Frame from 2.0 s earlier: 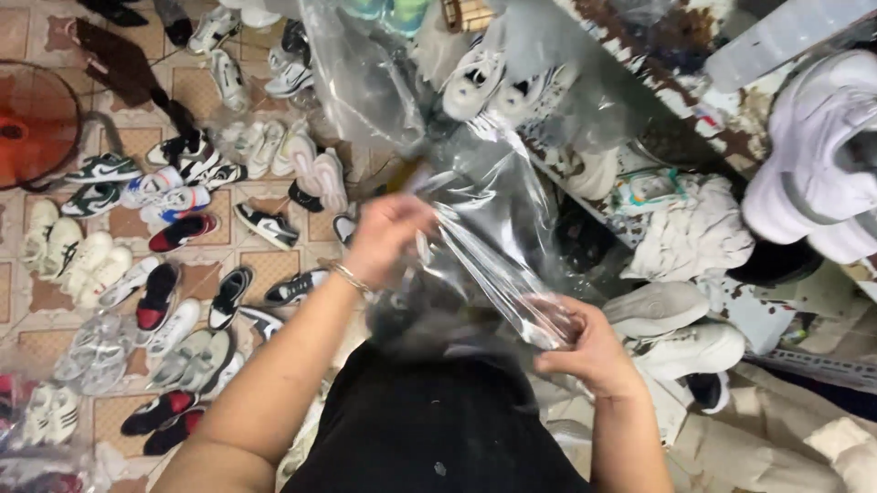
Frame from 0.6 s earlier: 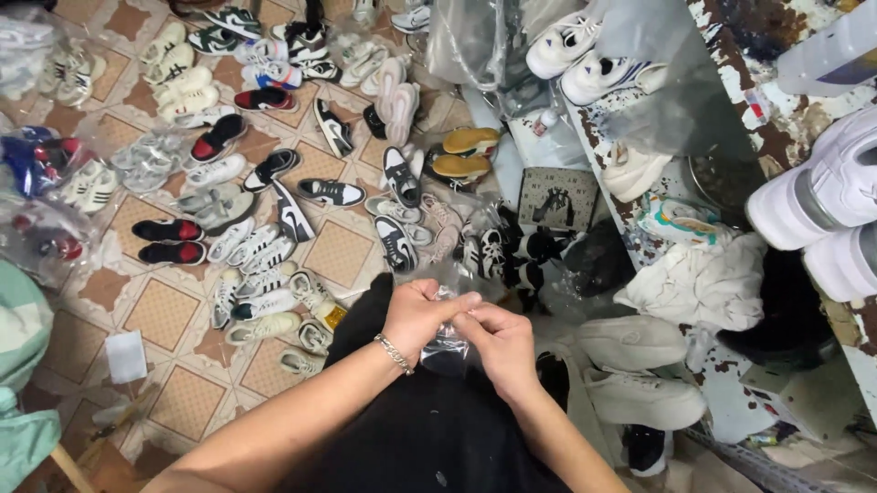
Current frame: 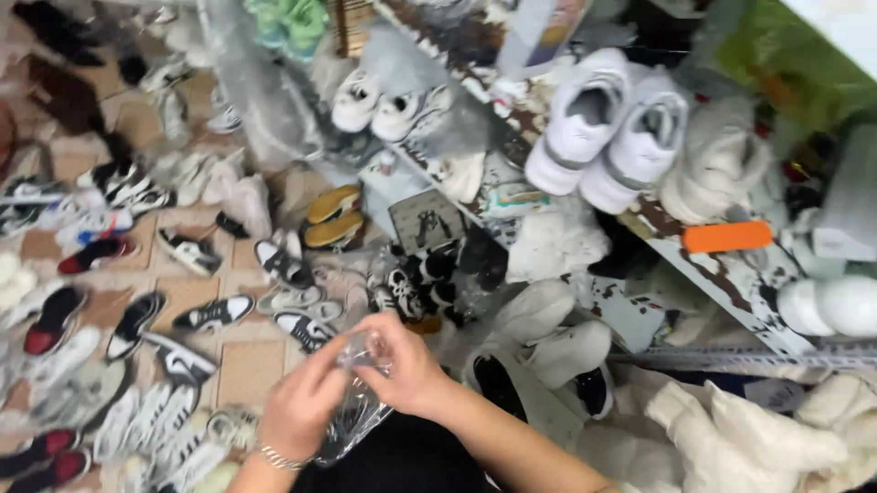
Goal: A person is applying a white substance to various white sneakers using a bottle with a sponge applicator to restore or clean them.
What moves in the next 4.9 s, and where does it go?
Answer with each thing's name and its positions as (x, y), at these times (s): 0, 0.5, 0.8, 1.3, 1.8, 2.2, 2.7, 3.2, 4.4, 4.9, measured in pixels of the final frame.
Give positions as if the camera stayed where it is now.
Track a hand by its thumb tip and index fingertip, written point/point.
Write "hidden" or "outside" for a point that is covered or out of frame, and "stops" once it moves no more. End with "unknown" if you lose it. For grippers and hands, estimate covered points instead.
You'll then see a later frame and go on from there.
clear plastic bag: (354, 397) (331, 346) (342, 356) (327, 359) (342, 321) (362, 293) (351, 299) (365, 288) (405, 308) (525, 218)
white sneaker with grey heel stripe: (637, 141) (637, 141) (657, 136) (453, 400) (403, 361) (366, 294) (361, 299) (374, 277) (418, 304) (460, 258)
left hand: (343, 372)/(339, 378) (268, 407)/(292, 350) (296, 408)/(296, 355) (315, 376)/(338, 367) (355, 352)/(398, 304) (348, 387)/(406, 360) (351, 399)/(391, 364) (371, 353)/(387, 332) (402, 275)/(412, 270) (584, 161)/(570, 123)
right hand: (367, 367)/(361, 331) (577, 207)/(639, 195) (614, 169)/(673, 167) (492, 462)/(528, 416) (411, 398)/(446, 375) (382, 357)/(398, 337) (350, 322)/(384, 313) (370, 310)/(399, 293) (649, 166)/(645, 152) (655, 155)/(656, 141)

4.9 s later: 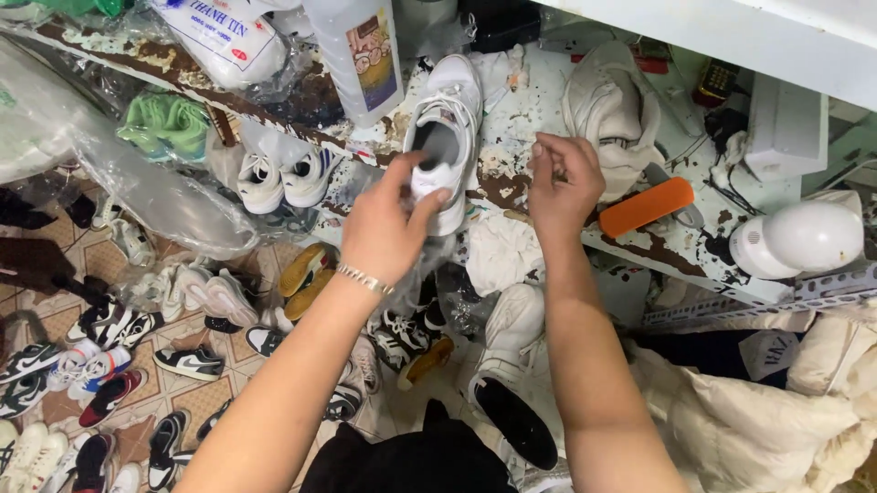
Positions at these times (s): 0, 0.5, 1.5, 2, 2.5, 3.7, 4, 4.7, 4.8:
clear plastic bag: (415, 278) (392, 285) (404, 274) (409, 278) (409, 281) (404, 283) (409, 282) (407, 297) (407, 295)
white sneaker with grey heel stripe: (371, 340) (397, 276) (412, 265) (413, 269) (413, 271) (407, 273) (414, 273) (382, 340) (378, 349)
small white sponge piece: (539, 149) (533, 155) (457, 168) (450, 166) (433, 170) (473, 172) (476, 152) (517, 141) hidden
left hand: (452, 198)/(427, 159) (453, 187)/(447, 170) (450, 184)/(448, 179) (448, 180)/(448, 177) (446, 183)/(451, 179) (446, 183)/(446, 178) (446, 186)/(445, 175) (446, 207)/(386, 166) (435, 213)/(389, 187)
right hand: (544, 146)/(537, 134) (534, 152)/(536, 146) (467, 164)/(464, 170) (463, 158)/(459, 166) (448, 163)/(447, 170) (479, 164)/(479, 166) (488, 155)/(480, 155) (515, 149)/(536, 125) (490, 160)/(514, 131)

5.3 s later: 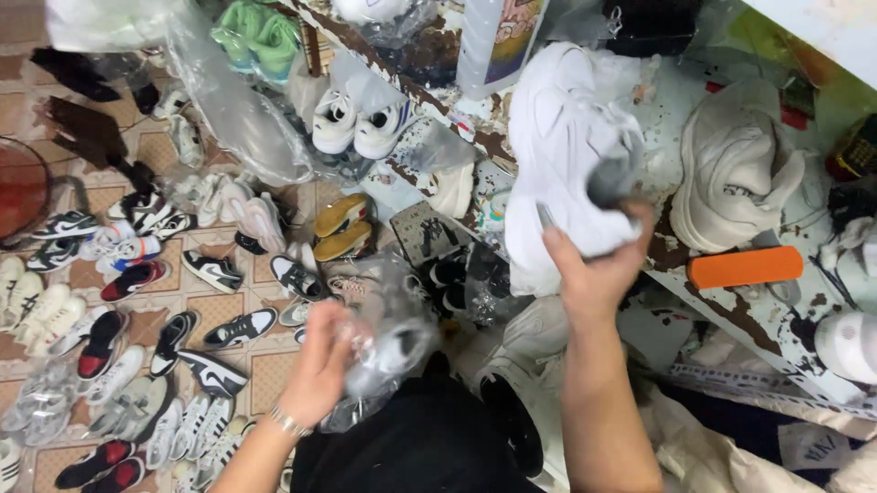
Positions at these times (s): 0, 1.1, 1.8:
clear plastic bag: (381, 349) (309, 373) (316, 361)
white sneaker with grey heel stripe: (391, 351) (311, 384) hidden
white sneaker with grey heel stripe: (571, 162) (431, 351) (398, 358)
left hand: (348, 327)/(353, 322) (283, 413)/(263, 341) (396, 390)/(411, 316)
right hand: (549, 230)/(612, 206) (509, 407)/(509, 352) (437, 345)/(425, 324)

